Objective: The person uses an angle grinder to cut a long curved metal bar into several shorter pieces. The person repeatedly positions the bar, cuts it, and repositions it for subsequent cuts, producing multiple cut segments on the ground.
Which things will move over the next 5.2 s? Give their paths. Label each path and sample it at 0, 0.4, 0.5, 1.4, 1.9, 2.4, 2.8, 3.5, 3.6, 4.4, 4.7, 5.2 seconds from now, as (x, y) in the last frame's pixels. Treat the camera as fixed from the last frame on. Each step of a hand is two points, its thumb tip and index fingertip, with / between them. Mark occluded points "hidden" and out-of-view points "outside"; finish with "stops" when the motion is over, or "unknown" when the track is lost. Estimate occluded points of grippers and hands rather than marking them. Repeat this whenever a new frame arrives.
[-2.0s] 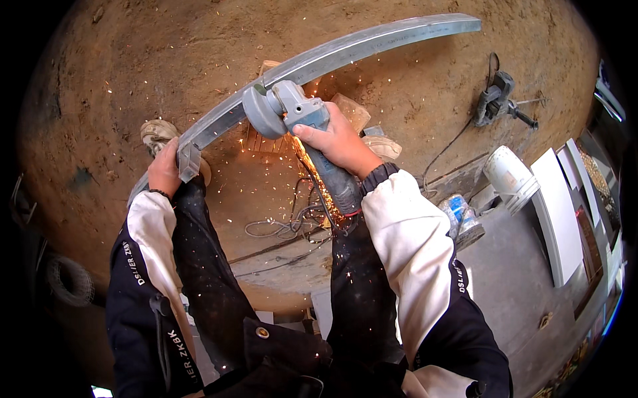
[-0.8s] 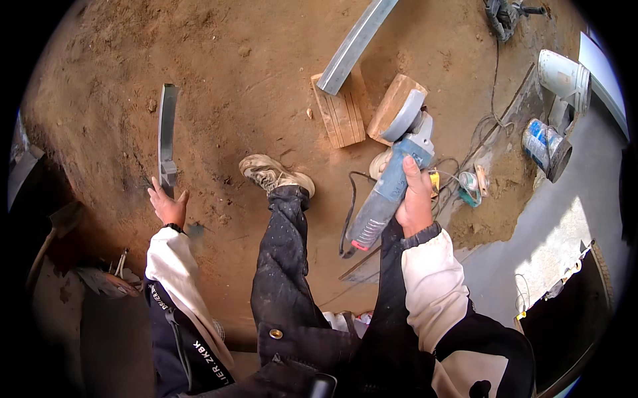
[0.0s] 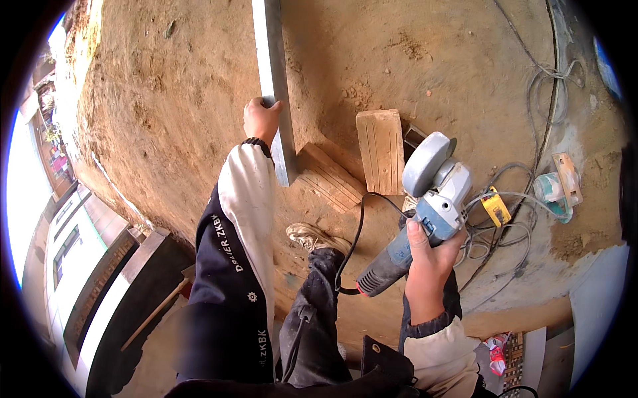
blue-grey angle grinder: (422, 225) (423, 221) (420, 221) (406, 215) (407, 216) (417, 215) (409, 218) (404, 217) (404, 217) (335, 224) (317, 244) (349, 308)
long rectangular steel tube: (272, 75) (272, 76) (272, 75) (295, 77) (334, 76) (337, 88) (317, 116) (307, 153) (292, 162) (297, 169) stops
left hand: (276, 103)/(259, 103) (274, 97)/(255, 98) (278, 93)/(260, 96) (291, 99)/(295, 103) (340, 101)/(306, 90) (349, 97)/(331, 96) (318, 110)/(328, 112) (323, 190)/(319, 182) (317, 204)/(312, 197) (310, 204)/(298, 202) (308, 269)/(305, 257) (295, 309)/(292, 297)
right hand: (408, 221)/(442, 204) (413, 219)/(443, 206) (409, 218)/(440, 204) (396, 208)/(427, 198) (397, 208)/(427, 199) (403, 207)/(431, 200) (398, 209)/(427, 202) (394, 211)/(422, 201) (393, 211)/(422, 201) (319, 224)/(345, 197) (308, 258)/(333, 231) (336, 318)/(366, 299)

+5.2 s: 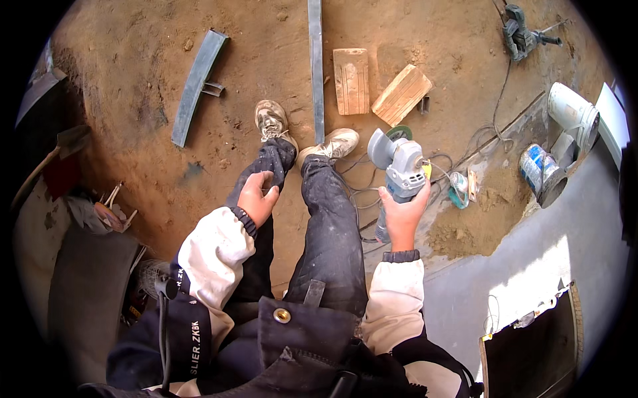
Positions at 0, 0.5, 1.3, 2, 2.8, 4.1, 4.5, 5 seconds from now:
blue-grey angle grinder: (401, 179) (480, 194) (327, 80) (322, 108) (323, 108) (319, 97) stops
left hand: (277, 188)/(272, 174) (291, 184)/(290, 172) (344, 133)/(332, 106) (335, 93)/(331, 106) (328, 104)/(327, 112) (326, 91)/(322, 103) (325, 92)/(324, 99) (326, 91)/(320, 102)
right hand: (379, 189)/(422, 172) (465, 217)/(497, 198) (317, 67)/(335, 65) (314, 96)/(323, 106) (316, 93)/(326, 106) (312, 81)/(322, 95) stops

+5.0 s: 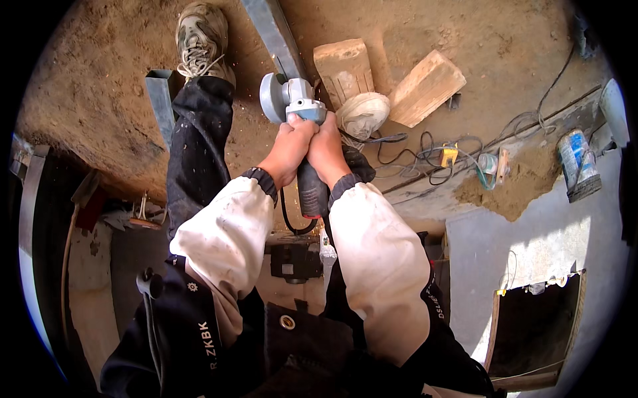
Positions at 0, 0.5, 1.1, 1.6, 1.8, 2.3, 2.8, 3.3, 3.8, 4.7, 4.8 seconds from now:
blue-grey angle grinder: (307, 129) (309, 131) (313, 133) (305, 118) (302, 115) (300, 110) (297, 106) (299, 107) (299, 106) (292, 89) (293, 89)
left hand: (313, 125)/(311, 127) (315, 129)/(318, 130) (318, 133)/(321, 133) (312, 117)/(306, 122) (310, 114)/(306, 118) (307, 110)/(303, 113) (305, 106)/(303, 109) (306, 107)/(305, 109) (307, 103)/(304, 106) (299, 89)/(295, 93) (298, 89)/(296, 93)
right hand: (291, 116)/(314, 120) (294, 120)/(315, 122) (298, 124)/(317, 124) (289, 109)/(309, 110) (286, 106)/(307, 104) (284, 103)/(306, 99) (282, 100)/(305, 96) (283, 99)/(306, 97) (281, 94)/(307, 97) (275, 82)/(302, 81) (274, 81)/(301, 80)

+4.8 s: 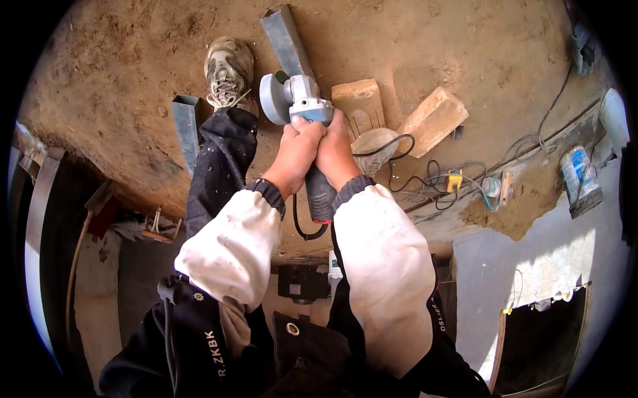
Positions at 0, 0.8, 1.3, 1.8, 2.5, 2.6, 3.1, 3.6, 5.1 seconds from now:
blue-grey angle grinder: (313, 126) (316, 132) (310, 123) (310, 121) (307, 117) (307, 116) (305, 112) (302, 108) (303, 94)
left hand: (319, 128)/(315, 129) (319, 134)/(322, 135) (317, 123)/(312, 126) (314, 123)/(313, 124) (314, 118)/(311, 119) (313, 118)/(310, 118) (313, 115)/(309, 116) (311, 110)/(310, 109) (310, 96)/(311, 98)
right hand: (297, 120)/(320, 117) (299, 122)/(322, 123) (293, 114)/(318, 113) (291, 113)/(316, 110) (290, 109)/(315, 105) (288, 108)/(315, 107) (288, 105)/(314, 103) (283, 99)/(312, 99) (281, 84)/(311, 86)

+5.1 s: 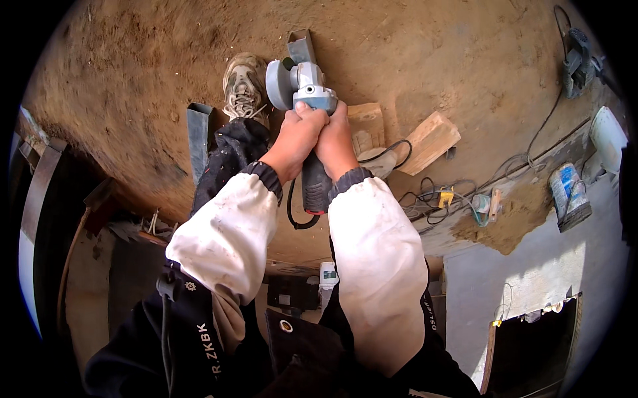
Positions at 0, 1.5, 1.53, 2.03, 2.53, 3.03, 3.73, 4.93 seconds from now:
blue-grey angle grinder: (315, 114) (311, 103) (311, 103) (310, 94) (303, 98) (299, 94) (312, 109) (328, 162)
left hand: (322, 117)/(322, 118) (319, 105)/(320, 109) (319, 104)/(321, 109) (321, 96)/(327, 102) (312, 100)/(319, 105) (309, 95)/(316, 101) (320, 107)/(317, 114) (342, 167)/(334, 163)
right hand: (297, 105)/(321, 107) (293, 95)/(318, 98) (293, 94)/(318, 98) (293, 87)/(320, 88) (285, 89)/(314, 96) (282, 85)/(312, 94) (295, 96)/(316, 101) (316, 158)/(328, 148)

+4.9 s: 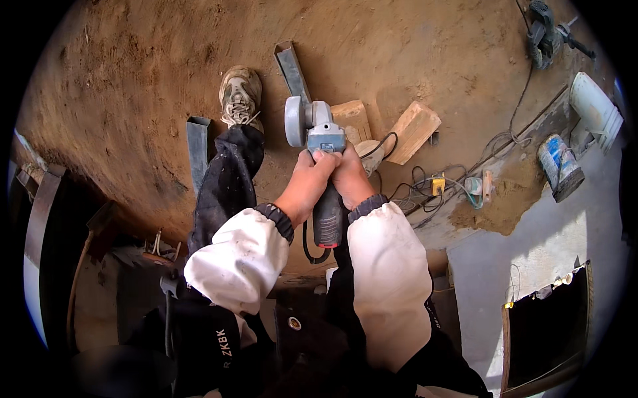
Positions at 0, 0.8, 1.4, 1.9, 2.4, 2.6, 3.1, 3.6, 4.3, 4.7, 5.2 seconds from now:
blue-grey angle grinder: (325, 154) (437, 87) (391, 94) (392, 103) stops
long rectangular steel tube: (295, 82) (295, 82) (295, 82) (295, 82) (310, 120) (305, 118) (301, 116) (319, 198) (285, 209) (306, 236) (311, 232)
left hand: (337, 154)/(330, 154) (367, 256)/(363, 244) (356, 259)/(353, 244) (352, 267)/(346, 255) (353, 265)/(348, 251) (349, 266)/(345, 252) (346, 262)/(340, 248) (319, 237)/(319, 222) (252, 323)/(237, 311) (268, 316)/(247, 308) (277, 302)/(261, 294)
right hand: (314, 150)/(323, 143) (422, 76)/(459, 77) (393, 65)/(432, 61) (344, 153)/(354, 142) (318, 175)/(335, 163) (318, 184)/(334, 171) (318, 187)/(326, 183) (315, 243)/(318, 228) (337, 257)/(292, 239) (288, 324)/(304, 302) (304, 299)/(315, 296)

